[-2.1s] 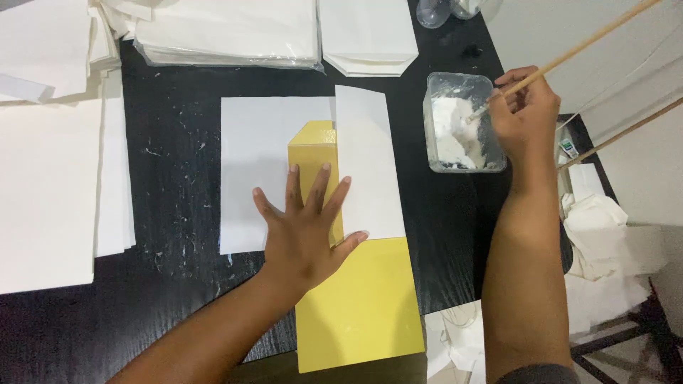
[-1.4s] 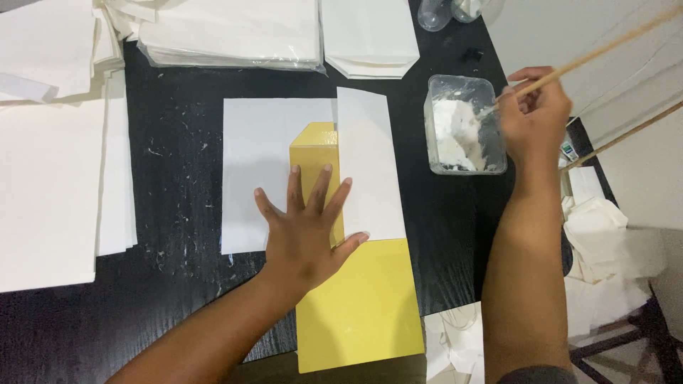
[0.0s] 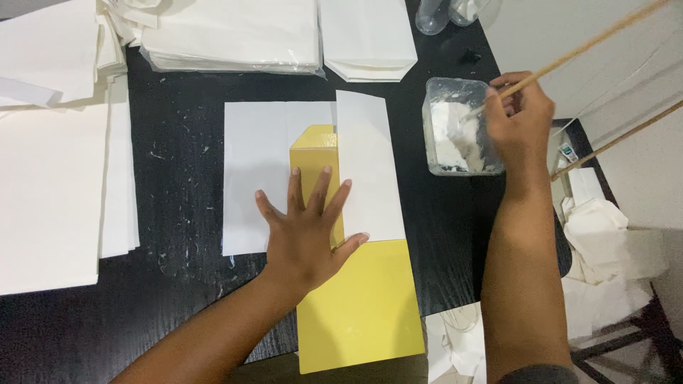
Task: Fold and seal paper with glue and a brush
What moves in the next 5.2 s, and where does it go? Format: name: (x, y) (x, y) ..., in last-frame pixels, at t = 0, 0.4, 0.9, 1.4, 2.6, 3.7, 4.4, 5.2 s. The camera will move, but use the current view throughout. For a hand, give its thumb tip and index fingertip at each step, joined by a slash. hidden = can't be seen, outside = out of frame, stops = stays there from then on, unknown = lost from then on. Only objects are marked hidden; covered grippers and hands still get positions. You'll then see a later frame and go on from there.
long wooden glue brush: (568, 58) (575, 63) (561, 58) (568, 66) (523, 81) (278, 27) (295, 24) (272, 33)
white paper sheet: (317, 174) (316, 174) (316, 175) (316, 174) (305, 171) (299, 165) stops
left hand: (363, 238)/(346, 182) (363, 237)/(346, 183) (364, 238)/(346, 181) (364, 237)/(346, 181) (363, 235)/(342, 179) (356, 230)/(338, 195) (363, 228)/(341, 179) (357, 230)/(340, 189)
right hand: (491, 89)/(491, 87) (494, 85)/(497, 82) (486, 90)/(488, 88) (497, 84)/(501, 80) (495, 70)/(505, 73) (233, 88)/(232, 71) (232, 75)/(238, 62) (234, 96)/(228, 78)

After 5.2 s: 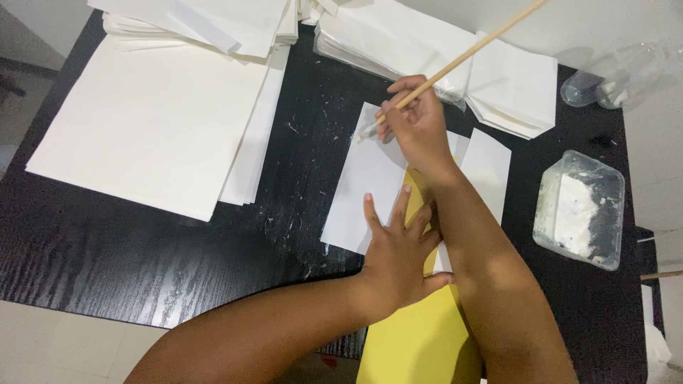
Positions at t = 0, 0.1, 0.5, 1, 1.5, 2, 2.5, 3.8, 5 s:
long wooden glue brush: (454, 66) (429, 71) (457, 65) (470, 59) (481, 71) (471, 62) (466, 59) (464, 62) (345, 84)
right hand: (386, 108)/(389, 90) (374, 119)/(375, 100) (392, 103)/(397, 85) (388, 90)/(396, 83) (398, 84)/(406, 78) (394, 97)/(401, 85) (388, 96)/(395, 84) (388, 103)/(389, 91) (326, 177)/(324, 176)

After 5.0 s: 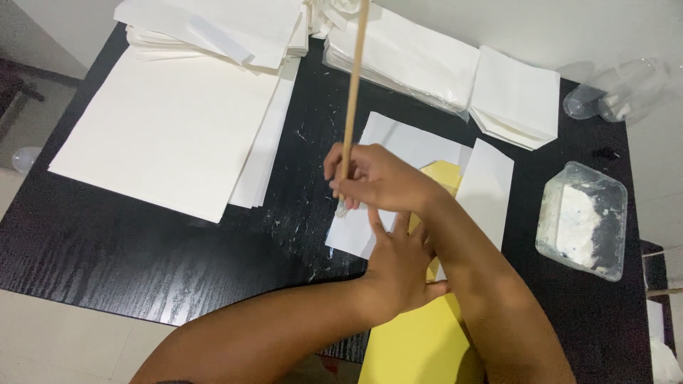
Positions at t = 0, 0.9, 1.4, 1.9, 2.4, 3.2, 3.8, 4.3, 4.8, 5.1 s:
long wooden glue brush: (353, 96) outside outside outside (616, 221) (629, 224) stops
white paper sheet: (416, 196) (428, 200) (436, 201) (441, 197) (444, 199) (441, 200) (437, 201) (433, 199) stops
left hand: (452, 284)/(441, 231) (470, 285)/(462, 224) (472, 284)/(467, 223) (468, 279)/(471, 219) (473, 278)/(466, 224) (470, 281)/(471, 222) (472, 282)/(461, 224) (467, 271)/(457, 219) (444, 221)/(433, 191) (428, 160)/(420, 133)
right hand: (333, 184)/(331, 183) outside/(628, 123) (677, 198)/outside outside (618, 208)/(621, 183) outside (471, 193)/(488, 166) (466, 191)/(480, 166) (470, 188)/(484, 164) (475, 189)/(488, 163)

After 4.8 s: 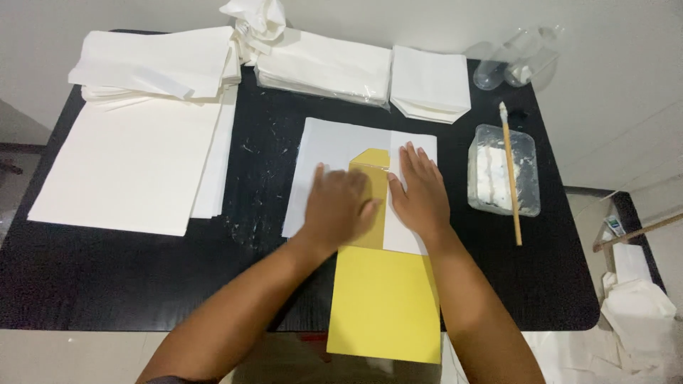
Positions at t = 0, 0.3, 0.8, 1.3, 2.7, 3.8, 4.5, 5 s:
white paper sheet: (363, 183) (367, 183) (367, 188) (364, 183) (379, 182) (391, 178) (394, 174) (398, 173)
left hand: (376, 205)/(364, 180) (355, 155)/(344, 133) (361, 137)/(346, 111) (335, 119)/(325, 110) (336, 204)/(308, 185) (354, 218)/(358, 186) (388, 238)/(394, 204) (410, 247)/(399, 207)
right hand: (389, 171)/(402, 148) (393, 170)/(404, 147) (393, 175)/(404, 152) (394, 176)/(404, 148) (396, 166)/(406, 143) (409, 169)/(405, 138) (417, 167)/(414, 131) (418, 160)/(424, 136)

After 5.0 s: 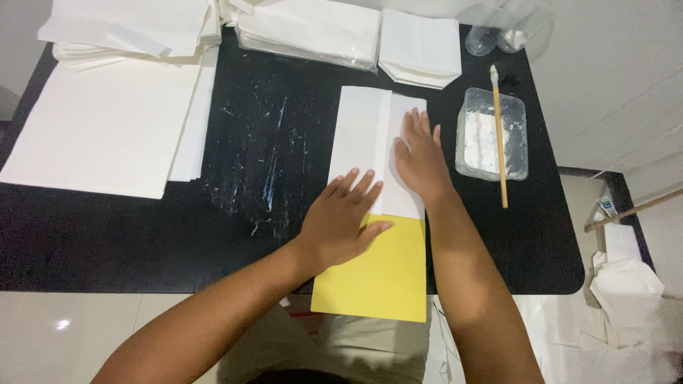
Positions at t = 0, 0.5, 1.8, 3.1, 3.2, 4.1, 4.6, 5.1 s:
white paper sheet: (378, 151) (379, 151) (381, 152) (380, 153) (379, 154) (367, 156) (362, 151) (366, 149)
left hand: (387, 226)/(379, 186) (390, 150)/(390, 124) (389, 167)/(394, 139) (391, 155)/(393, 130) (394, 137)/(394, 113) (351, 260)/(355, 236) (345, 150)/(342, 137) (340, 126)/(331, 114)
right hand: (399, 139)/(406, 114) (404, 142)/(403, 115) (399, 135)/(404, 115) (402, 138)/(407, 117) (403, 136)/(409, 115) (385, 140)/(395, 118) (378, 131)/(380, 124) (378, 127)/(392, 112)

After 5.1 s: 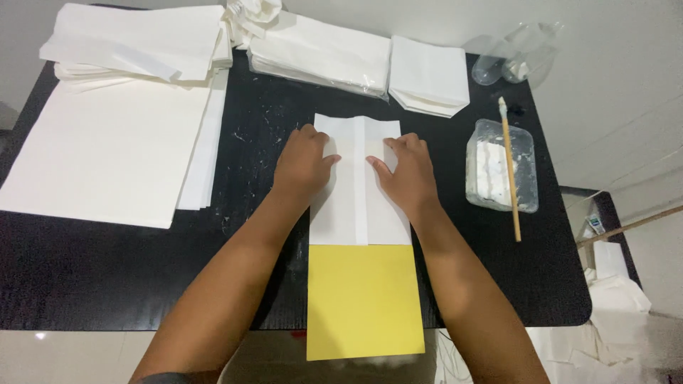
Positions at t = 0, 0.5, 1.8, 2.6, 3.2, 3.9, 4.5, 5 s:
left hand: (334, 155)/(324, 142) (334, 152)/(326, 141) (392, 160)/(378, 158) (395, 172)/(377, 152) (376, 171)/(375, 160) (347, 174)/(352, 145) (374, 187)/(378, 172) (375, 166)/(372, 165)
right hand: (373, 158)/(387, 142) (373, 155)/(386, 141) (381, 169)/(405, 118) (383, 166)/(416, 112) (386, 167)/(385, 127) (384, 171)/(379, 131) (392, 174)/(386, 130) (399, 173)/(392, 133)

